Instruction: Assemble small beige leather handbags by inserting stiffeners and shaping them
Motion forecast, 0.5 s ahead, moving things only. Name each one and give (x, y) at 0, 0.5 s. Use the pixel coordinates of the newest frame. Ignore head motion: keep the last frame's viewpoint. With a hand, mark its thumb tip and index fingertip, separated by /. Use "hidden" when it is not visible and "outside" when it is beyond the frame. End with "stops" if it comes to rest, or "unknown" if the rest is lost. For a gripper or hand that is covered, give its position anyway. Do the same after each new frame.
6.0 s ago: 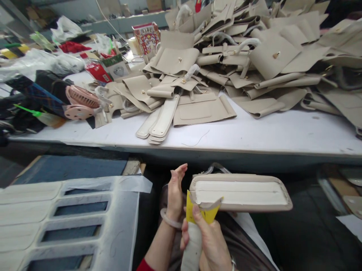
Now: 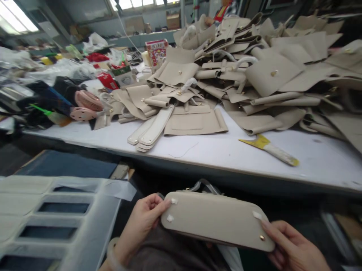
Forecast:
beige base panel with metal studs: (217, 220) (208, 217)

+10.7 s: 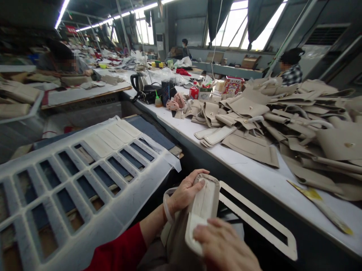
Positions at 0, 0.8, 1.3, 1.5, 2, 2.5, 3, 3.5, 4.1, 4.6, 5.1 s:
beige leather handbag body: (193, 217) (190, 218) (186, 213) (185, 213) (179, 212) (175, 201) (173, 216) (176, 207) (186, 210) stops
beige base panel with metal studs: (197, 237) (200, 213) (194, 210) (193, 211) (187, 209) (180, 194) (181, 213) (179, 199) (185, 205) (186, 206) (187, 211)
left hand: (205, 179)/(209, 175) (210, 190)/(207, 173) (197, 180)/(196, 171) (194, 180)/(193, 172) (184, 175)/(182, 168) (159, 173)/(148, 160) (169, 217)/(173, 198) (174, 187)/(177, 182) (177, 170)/(186, 169) (180, 170)/(193, 173) (192, 181)/(198, 181)
right hand: (207, 234)/(202, 230) (208, 177)/(208, 180) (213, 190)/(214, 187) (203, 202)/(202, 202) (194, 210)/(198, 203) (213, 213)/(210, 204) (192, 195)/(198, 186) (189, 185)/(189, 193) (192, 188)/(198, 173) (199, 183)/(193, 180) (205, 200)/(196, 199)

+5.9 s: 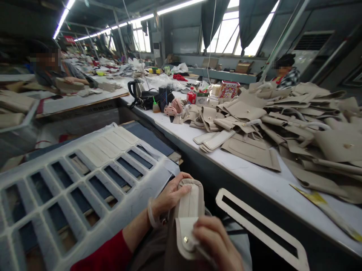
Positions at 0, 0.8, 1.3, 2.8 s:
beige leather handbag body: (184, 218) (191, 227) (189, 225) (175, 222)
beige base panel with metal studs: (188, 241) (187, 226) (186, 224) (179, 216)
left hand: (190, 186)/(191, 182) (188, 182)/(191, 180) (189, 183)/(189, 181) (175, 224)/(179, 219)
right hand: (197, 238)/(196, 220) (195, 219)/(201, 223) (191, 213)/(195, 223) unknown

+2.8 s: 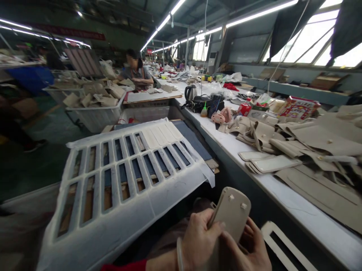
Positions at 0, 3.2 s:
left hand: (225, 227)/(228, 226) (272, 174)/(275, 172)

